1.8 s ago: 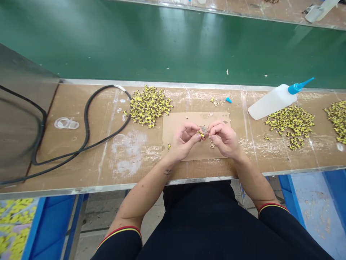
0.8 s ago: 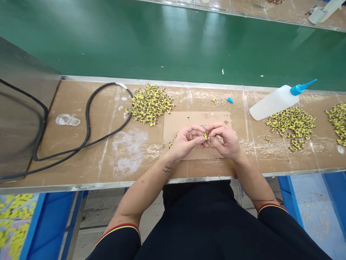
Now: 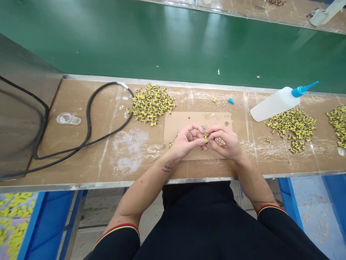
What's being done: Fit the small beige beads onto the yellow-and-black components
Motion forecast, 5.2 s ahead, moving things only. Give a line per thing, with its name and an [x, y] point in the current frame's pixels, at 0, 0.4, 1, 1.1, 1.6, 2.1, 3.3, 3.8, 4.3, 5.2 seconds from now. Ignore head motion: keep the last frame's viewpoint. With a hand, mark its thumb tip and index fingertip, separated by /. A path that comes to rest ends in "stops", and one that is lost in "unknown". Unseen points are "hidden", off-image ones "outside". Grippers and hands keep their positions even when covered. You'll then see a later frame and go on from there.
yellow-and-black component: [206, 139] [205, 139] [206, 140] [206, 141] [206, 146] [206, 146] hidden hidden hidden hidden
left hand: [208, 141]/[202, 135] [208, 141]/[197, 136] [207, 141]/[195, 137] [207, 142]/[195, 137] [209, 147]/[198, 140] [210, 147]/[199, 138] [173, 142]/[172, 144] [174, 147]/[173, 142] [178, 137]/[178, 136] [178, 130]/[180, 127]
right hand: [210, 140]/[208, 142] [209, 140]/[207, 143] [209, 140]/[205, 140] [208, 142]/[205, 142] [208, 146]/[208, 149] [209, 145]/[207, 148] [226, 133]/[220, 133] [223, 138]/[222, 134] [225, 134]/[224, 138] [227, 125]/[222, 128]

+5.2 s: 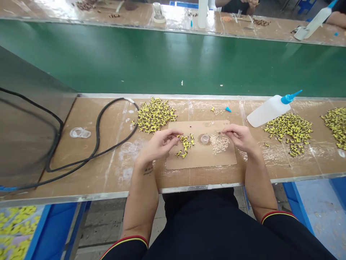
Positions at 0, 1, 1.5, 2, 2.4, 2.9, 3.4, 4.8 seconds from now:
yellow-and-black component: [179, 136] hidden hidden hidden [188, 138] [187, 134] [188, 130] [206, 141]
small beige bead: [219, 133] hidden hidden hidden [213, 136] [209, 137] [209, 138] [212, 140]
left hand: [178, 139]/[181, 136] [208, 145]/[203, 147] [210, 148]/[206, 149] [206, 149]/[204, 152] [191, 139]/[188, 136] [186, 129]/[183, 129] [187, 129]/[185, 128] [206, 145]/[204, 142]
right hand: [225, 132]/[221, 134] [206, 145]/[204, 146] [209, 146]/[208, 149] [207, 148]/[207, 151] [214, 137]/[214, 141] [212, 137]/[211, 140] [212, 138]/[212, 141] [215, 143]/[215, 145]

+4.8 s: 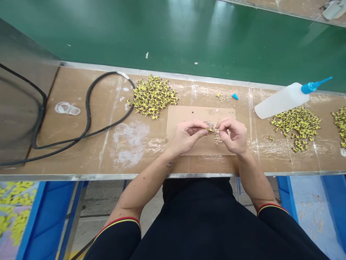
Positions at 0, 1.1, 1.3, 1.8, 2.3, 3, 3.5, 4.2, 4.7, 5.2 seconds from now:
yellow-and-black component: [210, 129] [202, 127] [205, 129] [207, 131] [211, 133] stops
left hand: [210, 133]/[207, 130] [207, 129]/[210, 124] [207, 129]/[210, 128] [209, 131]/[204, 127] [210, 134]/[206, 130] [211, 135]/[207, 131] [208, 137]/[210, 136] [209, 137]/[211, 140] [206, 135]/[204, 132] [211, 137]/[206, 134]
right hand: [219, 132]/[219, 135] [219, 133]/[219, 136] [219, 131]/[220, 134] [221, 128]/[221, 131] [215, 131]/[215, 134] [213, 134]/[212, 136] [213, 136]/[213, 138] [211, 135]/[212, 139] [210, 134]/[209, 133] [212, 135]/[213, 129]

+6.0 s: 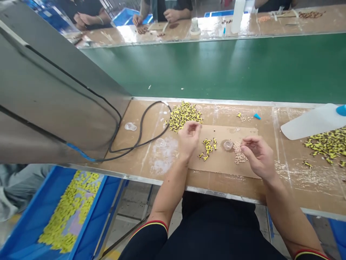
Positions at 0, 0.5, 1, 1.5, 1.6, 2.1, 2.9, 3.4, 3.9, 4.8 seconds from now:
yellow-and-black component: hidden hidden hidden hidden hidden hidden hidden [222, 151] [220, 151] [213, 136]
small beige bead: hidden hidden hidden hidden hidden [244, 146] [232, 149] [232, 154] [231, 151] [233, 143]
left hand: [200, 126]/[199, 126] [190, 130]/[193, 131] [212, 148]/[213, 144] [210, 142]/[213, 142] [209, 141]/[213, 140] [212, 138]/[214, 139] [232, 150]/[231, 152] [234, 155]/[234, 157] [233, 151]/[229, 155] [213, 135]/[211, 132]
right hand: [240, 148]/[241, 141] [249, 146]/[247, 146] [244, 154]/[242, 156] [245, 151]/[245, 156] [246, 151]/[245, 155] [245, 148]/[244, 150] [235, 150]/[231, 150] [232, 156]/[231, 157] [230, 152]/[230, 154] [235, 145]/[234, 147]

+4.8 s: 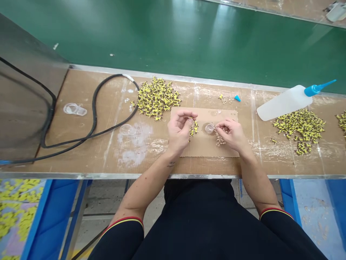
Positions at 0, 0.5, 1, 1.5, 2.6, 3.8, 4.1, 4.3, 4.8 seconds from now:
yellow-and-black component: [194, 120] [196, 121] [200, 124] [211, 131] [214, 134] stops
left hand: [194, 119]/[191, 115] [198, 119]/[193, 116] [202, 123]/[196, 118] [213, 135]/[213, 130] [214, 137]/[215, 134] [214, 138]/[214, 136] [214, 137]/[215, 136] [214, 138]/[215, 136] [213, 138]/[213, 126]
right hand: [216, 128]/[215, 131] [216, 128]/[214, 131] [219, 128]/[218, 130] [220, 131]/[219, 133] [216, 136]/[216, 138] stops

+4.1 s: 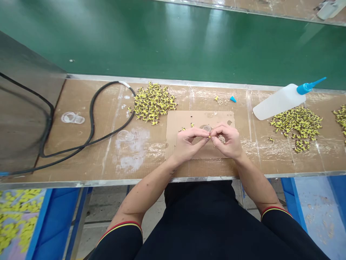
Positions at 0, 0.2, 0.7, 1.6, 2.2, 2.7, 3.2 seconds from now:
left hand: [210, 139]/[211, 137] [210, 140]/[211, 138] [209, 140]/[209, 128] [208, 143]/[204, 131] [209, 138]/[205, 134] [212, 141]/[203, 141] [148, 100]/[151, 100]
right hand: [212, 137]/[211, 140] [211, 137]/[211, 140] [211, 138]/[211, 140] [210, 141]/[212, 144] [210, 137]/[210, 131] [210, 137]/[209, 133] [212, 138]/[209, 137]

